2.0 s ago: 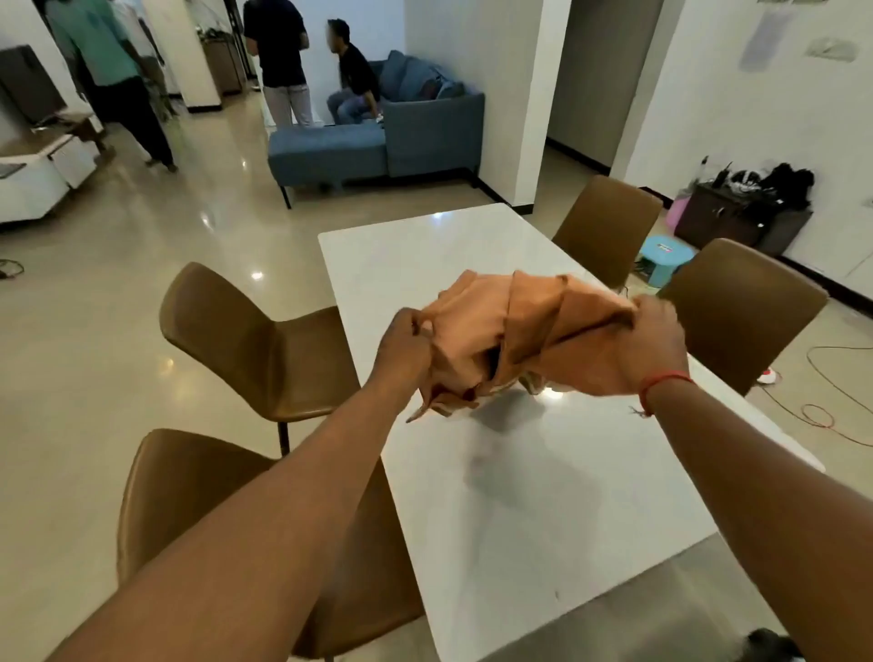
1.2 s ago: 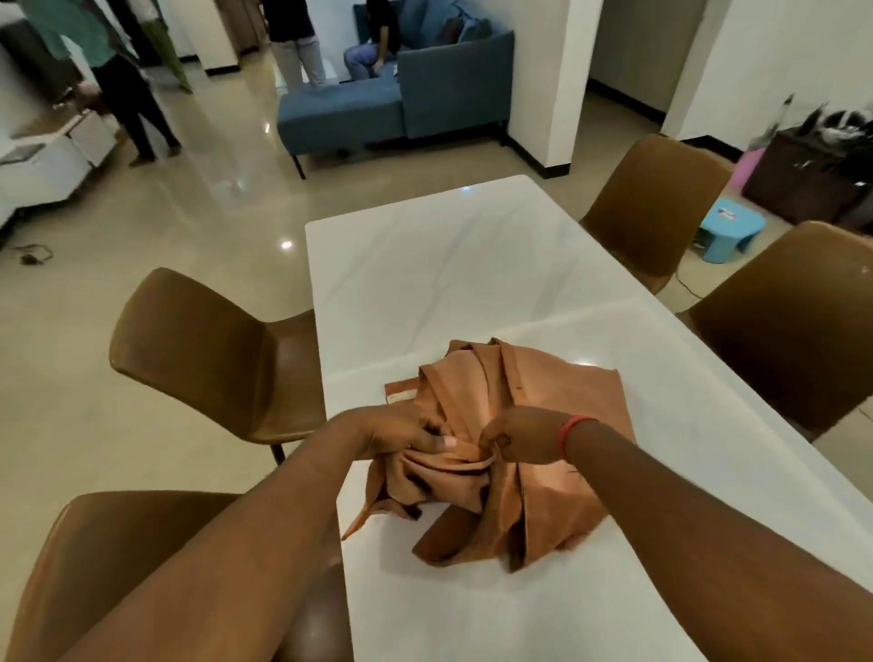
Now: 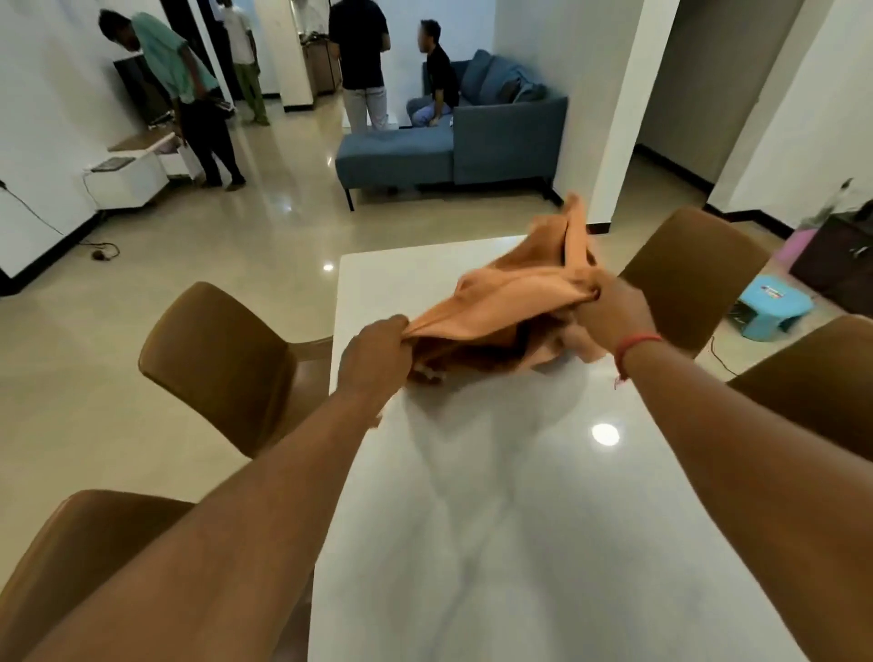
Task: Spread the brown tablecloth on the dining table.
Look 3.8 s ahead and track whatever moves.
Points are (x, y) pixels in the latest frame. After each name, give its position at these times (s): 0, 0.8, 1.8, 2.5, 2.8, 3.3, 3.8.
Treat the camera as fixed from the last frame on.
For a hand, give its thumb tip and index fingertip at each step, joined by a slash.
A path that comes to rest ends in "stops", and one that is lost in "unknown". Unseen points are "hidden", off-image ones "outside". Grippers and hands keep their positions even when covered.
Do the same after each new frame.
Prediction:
brown tablecloth: (511, 307) (495, 393) (516, 387) (542, 383) (549, 382) (527, 395) (548, 412)
left hand: (407, 331)/(408, 342) (382, 526)/(375, 511) (436, 495)/(439, 486) (511, 473)/(508, 446) (487, 446)/(486, 430) (501, 441)/(495, 439) (355, 411)/(344, 418)
right hand: (570, 292)/(572, 273) (594, 442)/(586, 419) (504, 426)/(489, 422) (674, 351)/(640, 331) (747, 334)/(745, 313) (518, 446)/(517, 438) (676, 355)/(669, 348)

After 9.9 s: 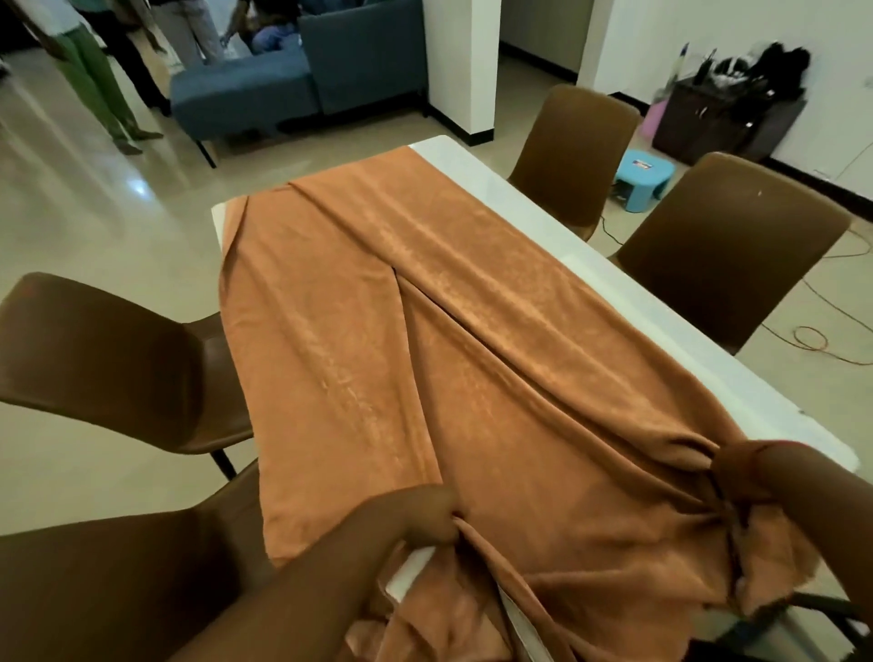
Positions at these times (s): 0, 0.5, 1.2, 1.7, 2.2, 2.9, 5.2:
brown tablecloth: hidden (482, 406) (420, 445) (389, 456) (381, 475) (443, 424) (456, 257)

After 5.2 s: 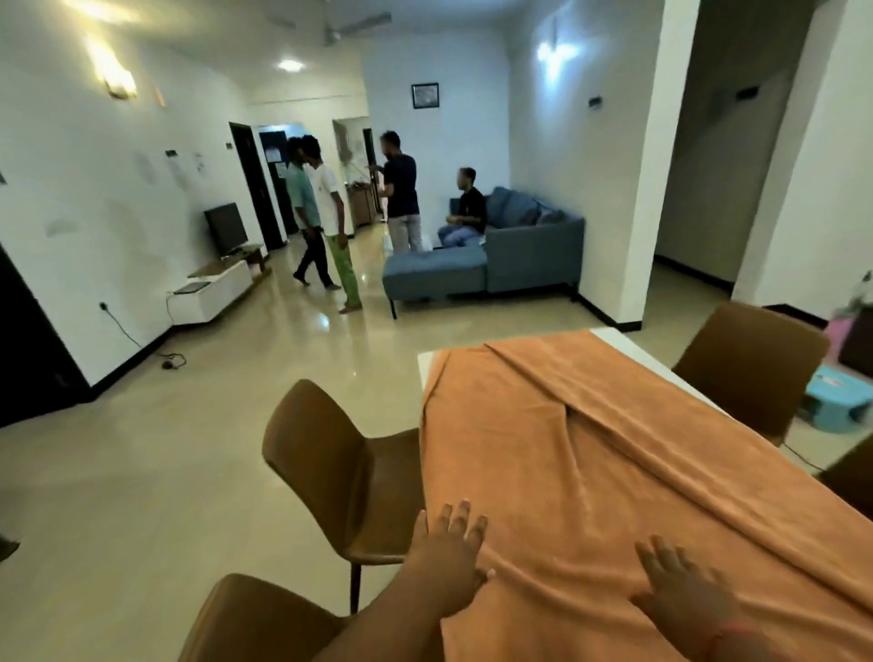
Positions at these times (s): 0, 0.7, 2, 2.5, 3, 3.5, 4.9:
brown tablecloth: (607, 471) (607, 471) (607, 471) (607, 471) (607, 471) (467, 340) (458, 347)
left hand: (488, 565)/(479, 510) (144, 464)/(128, 410) (153, 269)/(147, 243) (275, 257)/(281, 240) (385, 290)/(401, 279) (442, 334)/(457, 335) (426, 345)/(435, 353)
right hand: (624, 586)/(638, 536) (238, 445)/(270, 392) (204, 273)/(230, 250) (299, 266)/(322, 253) (404, 324)/(424, 326) (428, 347)/(439, 347) (393, 365)/(395, 364)

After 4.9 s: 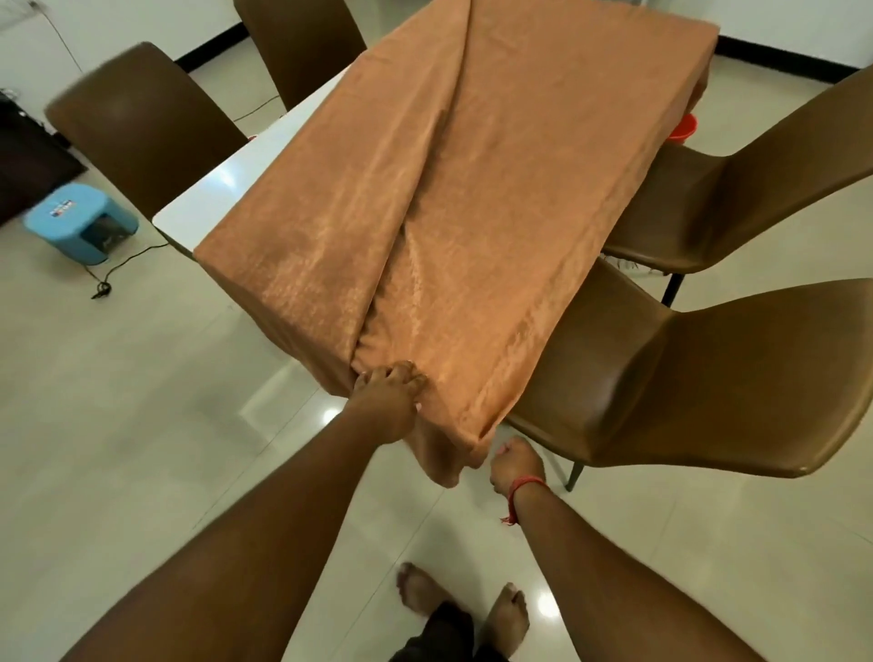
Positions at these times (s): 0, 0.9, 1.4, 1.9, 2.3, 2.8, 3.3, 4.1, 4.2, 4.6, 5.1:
brown tablecloth: (477, 191) (369, 168) (306, 128) (276, 102) (291, 140) (333, 172) (389, 178) (375, 216) (364, 215) (318, 220) (331, 238)
left hand: (418, 403)/(425, 370) (185, 271)/(171, 245) (191, 228)/(194, 247) (153, 188)/(159, 199) (145, 154)/(153, 160) (194, 190)/(221, 172) (263, 176)/(280, 152) (271, 162)/(284, 142) (252, 168)/(261, 155) (197, 210)/(219, 186) (229, 188)/(251, 167)
right hand: (497, 456)/(492, 455) (275, 273)/(284, 262) (180, 235)/(193, 217) (141, 186)/(143, 177) (209, 200)/(231, 183) (257, 221)/(285, 208) (339, 204)/(376, 196) (352, 193)/(385, 178) (325, 206)/(356, 188) (252, 245)/(283, 232) (256, 262)/(289, 244)

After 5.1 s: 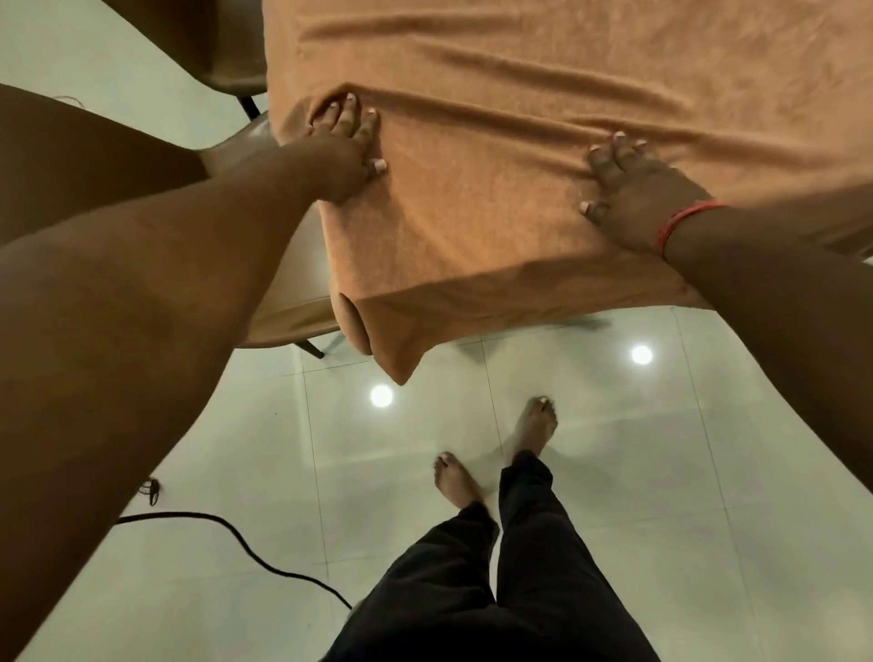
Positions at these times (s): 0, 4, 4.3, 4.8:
brown tablecloth: (546, 123) outside outside outside
left hand: (383, 164)/(370, 110) (380, 186)/(350, 162) (334, 209)/(296, 164) outside

